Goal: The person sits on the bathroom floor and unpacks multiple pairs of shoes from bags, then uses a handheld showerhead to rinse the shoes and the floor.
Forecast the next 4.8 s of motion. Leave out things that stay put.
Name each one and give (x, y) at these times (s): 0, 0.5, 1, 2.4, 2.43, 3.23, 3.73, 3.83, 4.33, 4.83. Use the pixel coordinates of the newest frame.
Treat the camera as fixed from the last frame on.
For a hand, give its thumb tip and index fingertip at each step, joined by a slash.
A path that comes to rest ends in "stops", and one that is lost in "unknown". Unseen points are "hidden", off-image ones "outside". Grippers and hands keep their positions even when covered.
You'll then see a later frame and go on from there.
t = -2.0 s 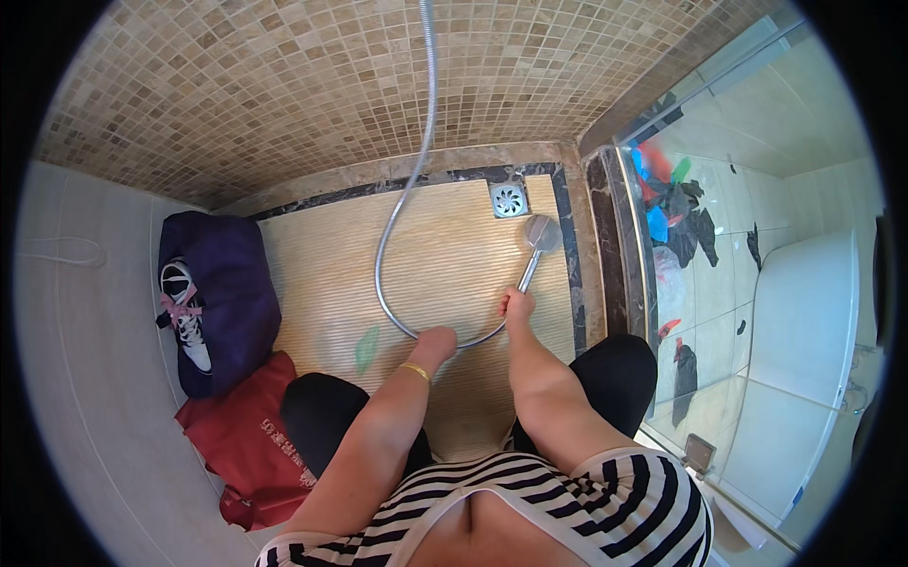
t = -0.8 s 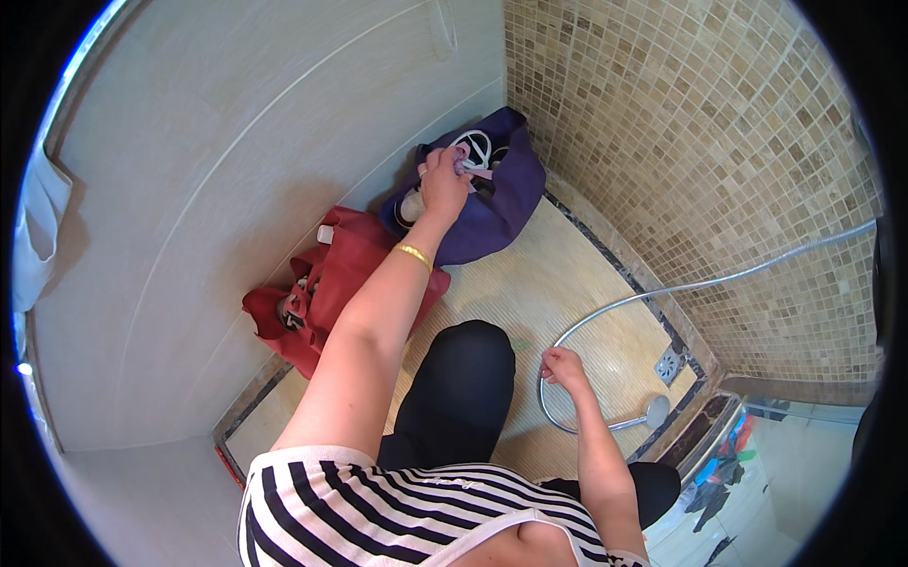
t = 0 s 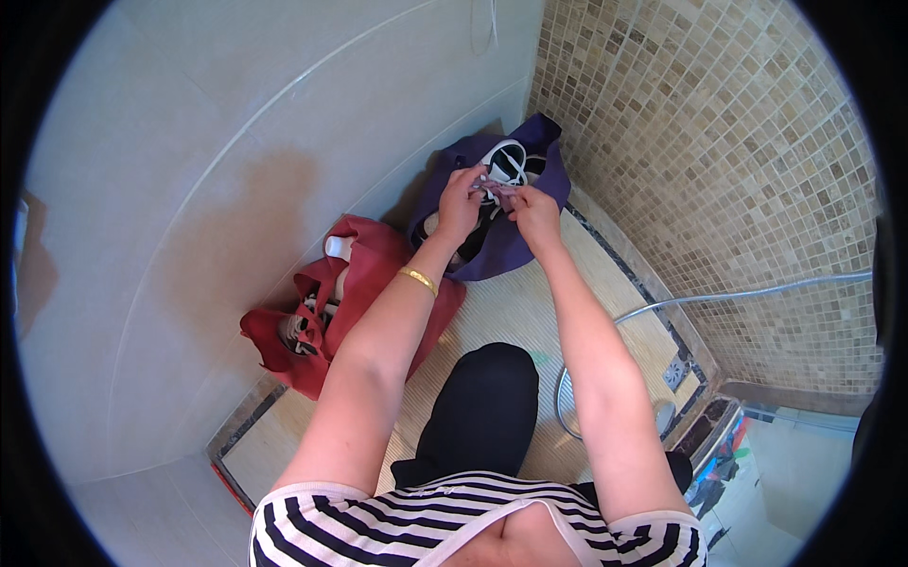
purple tote bag with pink handles: (497, 213) (499, 226) (522, 228) (502, 263) (510, 213) stops
black and white sneaker: hidden hidden (476, 252) (540, 162) (552, 172) (532, 310) stops
white and maroon high-top sneaker: hidden hidden hidden hidden hidden (559, 214) (559, 214) (559, 212) (515, 127) (683, 236)
white high-top sneaker with black lining: hidden hidden hidden hidden hidden hidden hidden hidden (485, 196) (667, 313)
left hand: (482, 193)/(488, 170) (500, 214)/(508, 209) (482, 146)/(493, 151) (503, 128)/(509, 120) (525, 133)/(534, 125) (577, 361)/(584, 362) (543, 208)/(536, 180) (546, 217)/(540, 191) (472, 158)/(460, 143) (664, 240)/(660, 240)
right hand: (510, 198)/(506, 199) (523, 240)/(518, 237) (508, 229)/(518, 220) (604, 341)/(599, 332) (617, 335)/(612, 326) (618, 355)/(615, 353) (565, 376)/(564, 371) (565, 380)/(564, 374) (572, 368)/(569, 363) (572, 355)/(569, 349)

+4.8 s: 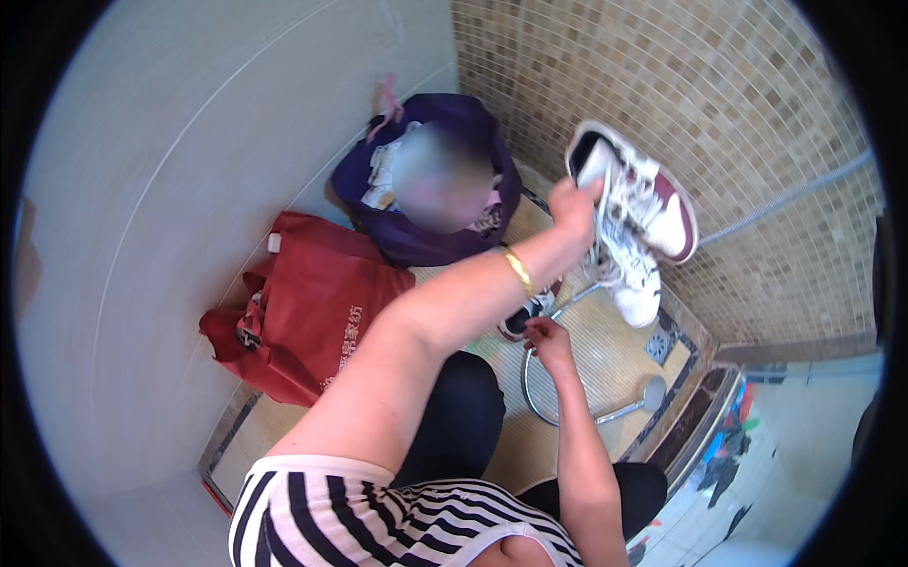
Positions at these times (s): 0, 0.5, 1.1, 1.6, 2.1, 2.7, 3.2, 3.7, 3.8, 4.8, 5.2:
purple tote bag with pink handles: (428, 181) (428, 181) (428, 181) (428, 181) (434, 181) (403, 168) (396, 146) (396, 146) (396, 146) (446, 226) (463, 265)
white and maroon high-top sneaker: (634, 189) (554, 202) stops
white high-top sneaker with black lining: (626, 269) (585, 287) stops
white sneaker with cream sole: (380, 173) (411, 153) (421, 127) (613, 226) stops
white sneaker with black patterned heel: hidden hidden hidden hidden (449, 189) (449, 189) (474, 215) (410, 229) (436, 211) (606, 257) (606, 257)
white sneaker with black patterned heel: hidden hidden hidden hidden hidden hidden hidden hidden hidden (454, 206) (431, 234)
white sneaker with blue swoosh: hidden hidden hidden hidden hidden hidden (464, 202) (429, 185) (426, 181) (478, 273) (405, 115)
left hand: (599, 185)/(595, 185) (415, 143)/(409, 130) (431, 151)/(422, 127) (562, 194)/(560, 178) (457, 252)/(458, 251) (474, 196)/(480, 177) (452, 191)/(457, 187) (438, 192)/(443, 186) (445, 198)/(449, 194) (429, 238)/(432, 239) (375, 130)/(374, 109)
right hand: (529, 330)/(526, 324) (526, 336)/(521, 332) (518, 363)/(516, 359) (530, 341)/(527, 334) (482, 269)/(477, 260) (486, 282)/(491, 264) (486, 211)/(507, 214) (423, 259)/(428, 247) (438, 245)/(445, 228) (543, 185)/(549, 185) (479, 211)/(486, 198)

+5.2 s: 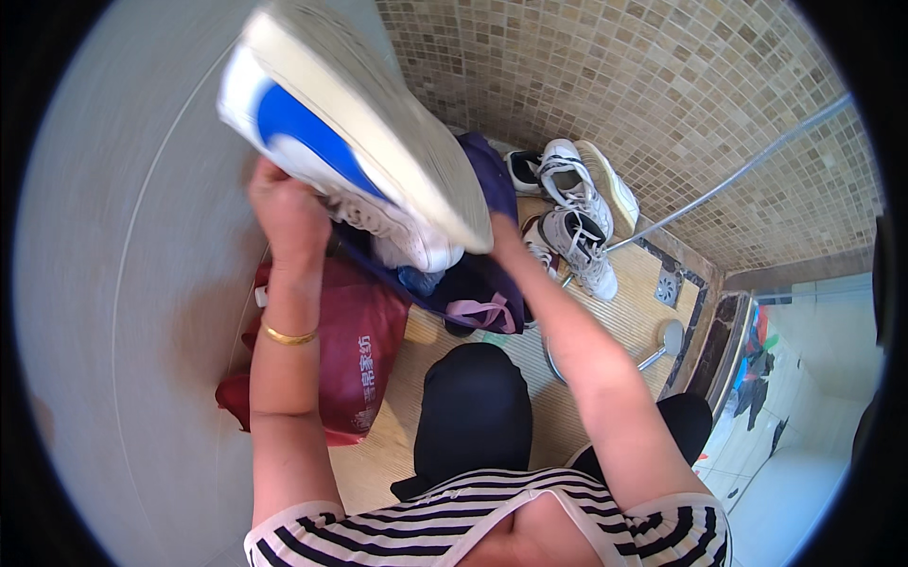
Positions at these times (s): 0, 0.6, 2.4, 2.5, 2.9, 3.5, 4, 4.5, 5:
purple tote bag with pink handles: (454, 269) (417, 252) (353, 94) (299, 167) (277, 373) (288, 530) stops
white sneaker with black patterned heel: (411, 248) (504, 187) stops
white sneaker with blue swoosh: (348, 128) (556, 179) stops
white plastic bag: (366, 208) (366, 208) (310, 289) (272, 354) (199, 564) (412, 266) (217, 413) (697, 258) (683, 288)
left hand: (318, 163)/(310, 140) (458, 147)/(453, 113) (311, 285)/(303, 221) (320, 312)/(299, 261) (189, 524)/(178, 501) (379, 278)/(370, 266) (220, 445)/(212, 444) (679, 317)/(679, 274) (688, 268)/(684, 241)
right hand: (455, 207)/(458, 189) (428, 246)/(425, 260) (428, 203)/(419, 162) (393, 224)/(372, 232) (442, 371)/(428, 336) (433, 541)/(417, 528) (656, 297)/(648, 291) (700, 305)/(699, 271) (704, 319)/(707, 291)

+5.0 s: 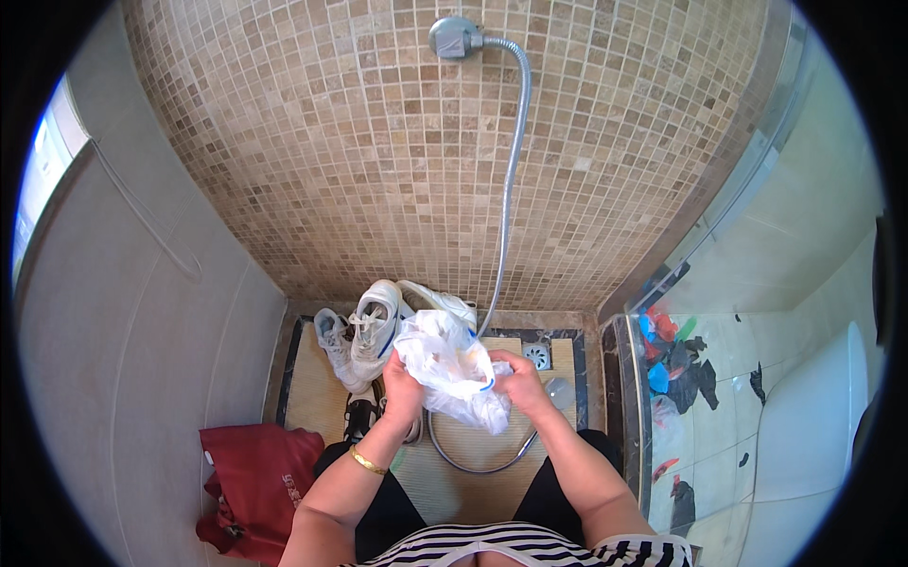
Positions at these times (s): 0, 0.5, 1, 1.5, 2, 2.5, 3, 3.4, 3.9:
red tote bag with white lettering: (258, 486) (258, 486) (258, 486) (258, 486) (258, 486) (253, 488) (249, 503) (251, 506) (242, 499)
white plastic bag: (451, 369) (468, 349) (475, 367) (413, 380) (382, 397) (343, 391) (273, 386) stops
left hand: (434, 356)/(425, 339) (426, 345)/(412, 322) (393, 367)/(391, 355) (399, 382)/(388, 361) (248, 448)/(232, 438) (243, 476)/(241, 475) (308, 483)/(304, 476) (264, 530)/(251, 526) (246, 520)/(239, 512)
right hand: (486, 381)/(481, 359) (534, 345)/(539, 324) (565, 347)/(571, 343) (405, 395)/(404, 377) (410, 402)/(404, 391) (356, 398)/(352, 386) (251, 474)/(248, 472) (290, 508)/(282, 501) (252, 517)/(237, 510)

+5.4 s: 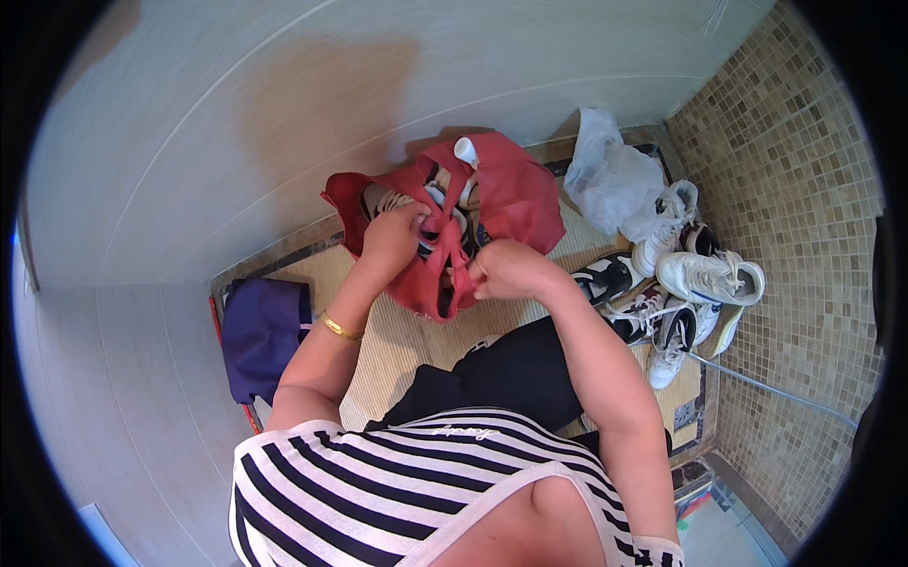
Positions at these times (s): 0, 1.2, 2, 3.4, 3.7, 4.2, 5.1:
red tote bag with white lettering: (451, 220) (415, 235) (442, 219) (459, 219) (450, 220) (454, 229) (454, 229)
dark grey sneaker with white laces: (390, 206) (533, 251) (635, 243) stops
white slip-on shoe: hidden (420, 252) (429, 239) (408, 231) (386, 227) (397, 199) (559, 171)
greyish sneaker with blue swoosh: hidden hidden hidden (480, 226) (479, 221) (477, 213) (690, 249)
left hand: (419, 221)/(424, 210) (567, 336)/(569, 314) (460, 274)/(461, 244) (390, 225)/(383, 207) (361, 227)/(358, 209) (370, 203)/(359, 180) (587, 231)/(587, 194)
right hand: (480, 296)/(480, 286) (603, 324)/(591, 297) (501, 228)/(495, 214) (512, 213)/(510, 206) (465, 233)/(455, 220) (481, 229)/(502, 222) (730, 271)/(722, 252)

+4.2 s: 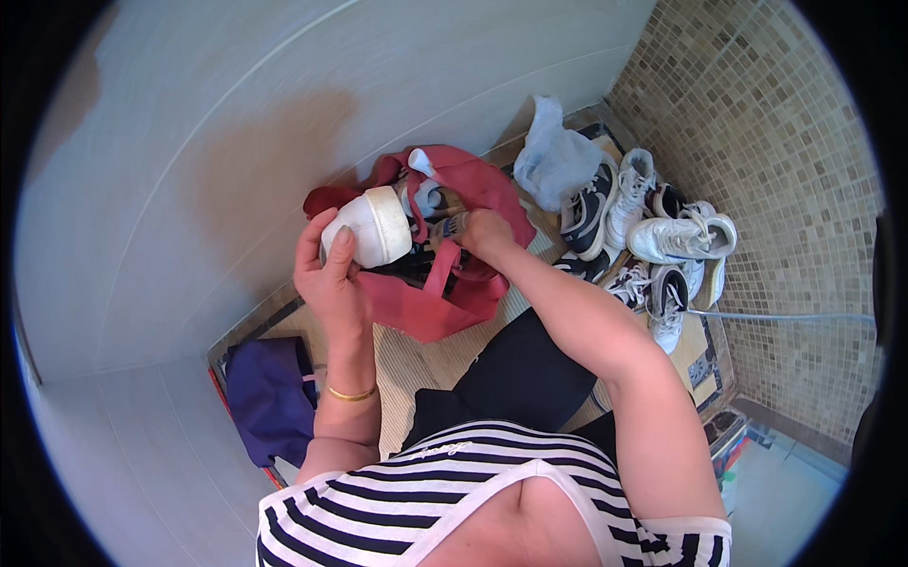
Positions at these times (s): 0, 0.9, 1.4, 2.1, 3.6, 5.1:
red tote bag with white lettering: (428, 248) (428, 248) (428, 248) (445, 248) (446, 266) (435, 252)
white slip-on shoe: (369, 228) (502, 168) (575, 185) stops
greyish sneaker with blue swoosh: (447, 228) (648, 202) stops
pink bottle with white cap: (423, 163) (423, 163) (423, 163) (423, 163) (481, 243) (303, 258)
left hand: (344, 233)/(330, 214) (542, 205)/(533, 172) (512, 246)/(525, 218) (427, 262)/(444, 216) (488, 260)/(477, 235) (429, 233)/(437, 223)
right hand: (454, 242)/(473, 231) (692, 210)/(680, 196) (636, 234)/(632, 224) (537, 294)/(537, 288) (538, 254)/(526, 239) (454, 277)/(453, 276)

